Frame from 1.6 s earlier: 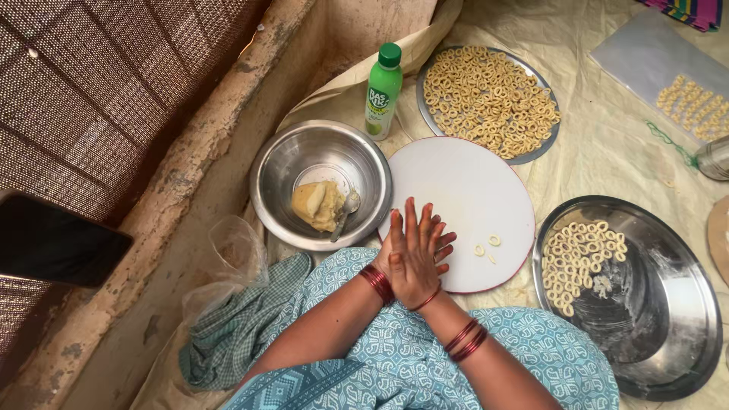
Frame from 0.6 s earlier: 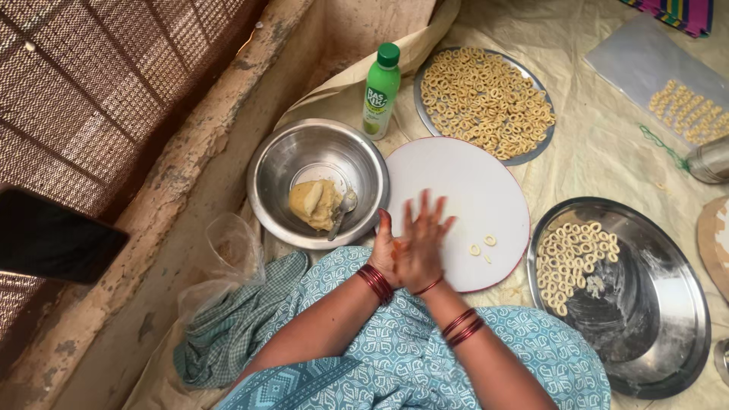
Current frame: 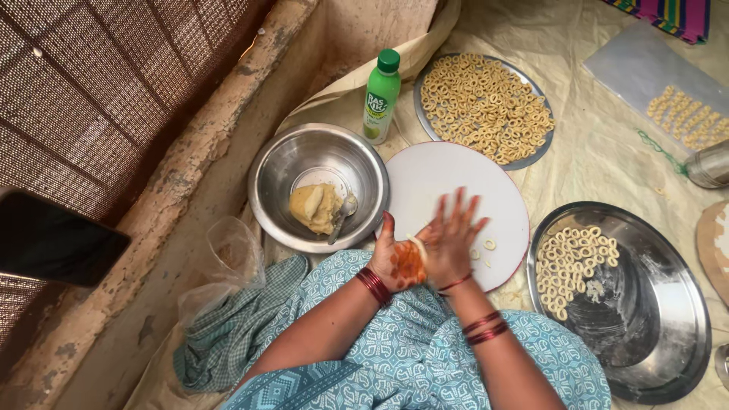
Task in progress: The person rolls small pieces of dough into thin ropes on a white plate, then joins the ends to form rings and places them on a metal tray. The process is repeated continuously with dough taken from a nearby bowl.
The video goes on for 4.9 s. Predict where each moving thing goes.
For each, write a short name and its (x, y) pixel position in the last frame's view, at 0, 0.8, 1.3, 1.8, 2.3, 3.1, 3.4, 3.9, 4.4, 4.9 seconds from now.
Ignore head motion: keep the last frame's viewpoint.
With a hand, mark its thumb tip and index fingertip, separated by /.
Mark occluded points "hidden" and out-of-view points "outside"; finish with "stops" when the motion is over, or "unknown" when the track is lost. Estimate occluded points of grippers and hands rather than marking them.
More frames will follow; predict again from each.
thin dough rope: (420, 251) (418, 253) (416, 255) hidden hidden (428, 268) (424, 266) (387, 244) (403, 249) (418, 255)
left hand: (381, 208)/(449, 226) (386, 216)/(440, 224) (384, 215)/(443, 234) (394, 216)/(443, 221) (399, 218)/(441, 222) (391, 210)/(446, 237) (389, 211)/(447, 236) (372, 214)/(431, 215) (378, 216)/(433, 224) (381, 211)/(446, 223)
right hand: (430, 229)/(444, 193) (434, 225)/(451, 192) (419, 229)/(436, 196) (396, 239)/(407, 204) (391, 241)/(403, 206) (418, 246)/(419, 235) (415, 238)/(416, 228) (394, 242)/(405, 209) (397, 240)/(411, 208) (467, 215)/(483, 190)

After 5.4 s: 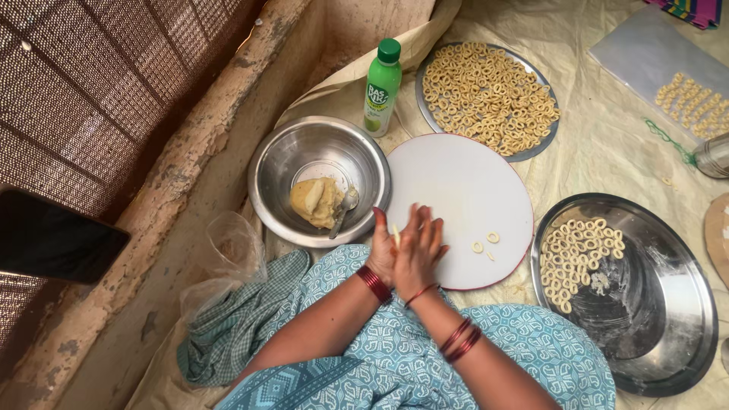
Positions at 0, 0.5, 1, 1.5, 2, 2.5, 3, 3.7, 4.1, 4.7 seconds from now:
thin dough rope: (396, 236) (410, 238) (424, 240) (437, 221) (428, 227) (422, 219) (409, 221) (404, 243) hidden hidden
short dough strand: hidden hidden hidden hidden hidden hidden (439, 242) (430, 237) (441, 240) (456, 245)
left hand: (369, 211)/(419, 206) (378, 208)/(433, 211) (380, 205)/(439, 210) (423, 221)/(431, 217) (419, 219)/(424, 221) (425, 223)/(429, 222) (415, 224)/(421, 214) (372, 196)/(436, 200) (397, 217)/(436, 210) (382, 211)/(442, 214)
right hand: (406, 237)/(417, 207) (403, 241)/(415, 210) (456, 215)/(463, 204) (441, 225)/(437, 229) (440, 233)/(431, 238) (428, 237)/(431, 229) (443, 228)/(434, 230) (438, 224)/(430, 211) (394, 236)/(410, 205) (378, 249)/(382, 210)

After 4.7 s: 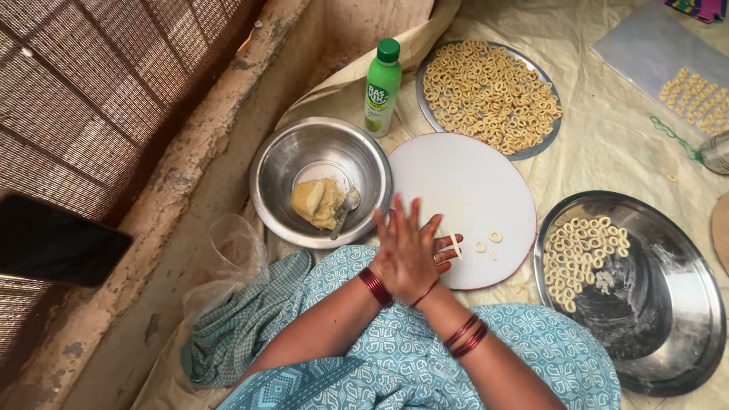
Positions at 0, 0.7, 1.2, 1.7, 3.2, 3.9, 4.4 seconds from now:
left hand: (381, 212)/(442, 214) (383, 211)/(432, 208) (388, 206)/(439, 213) (392, 215)/(430, 209) (385, 209)/(437, 214) (410, 216)/(442, 220) (384, 204)/(447, 215)
right hand: (378, 250)/(381, 211) (397, 234)/(402, 198) (389, 236)/(395, 202) (387, 218)/(409, 188) (388, 253)/(392, 215) (405, 229)/(415, 193) (455, 207)/(470, 177)

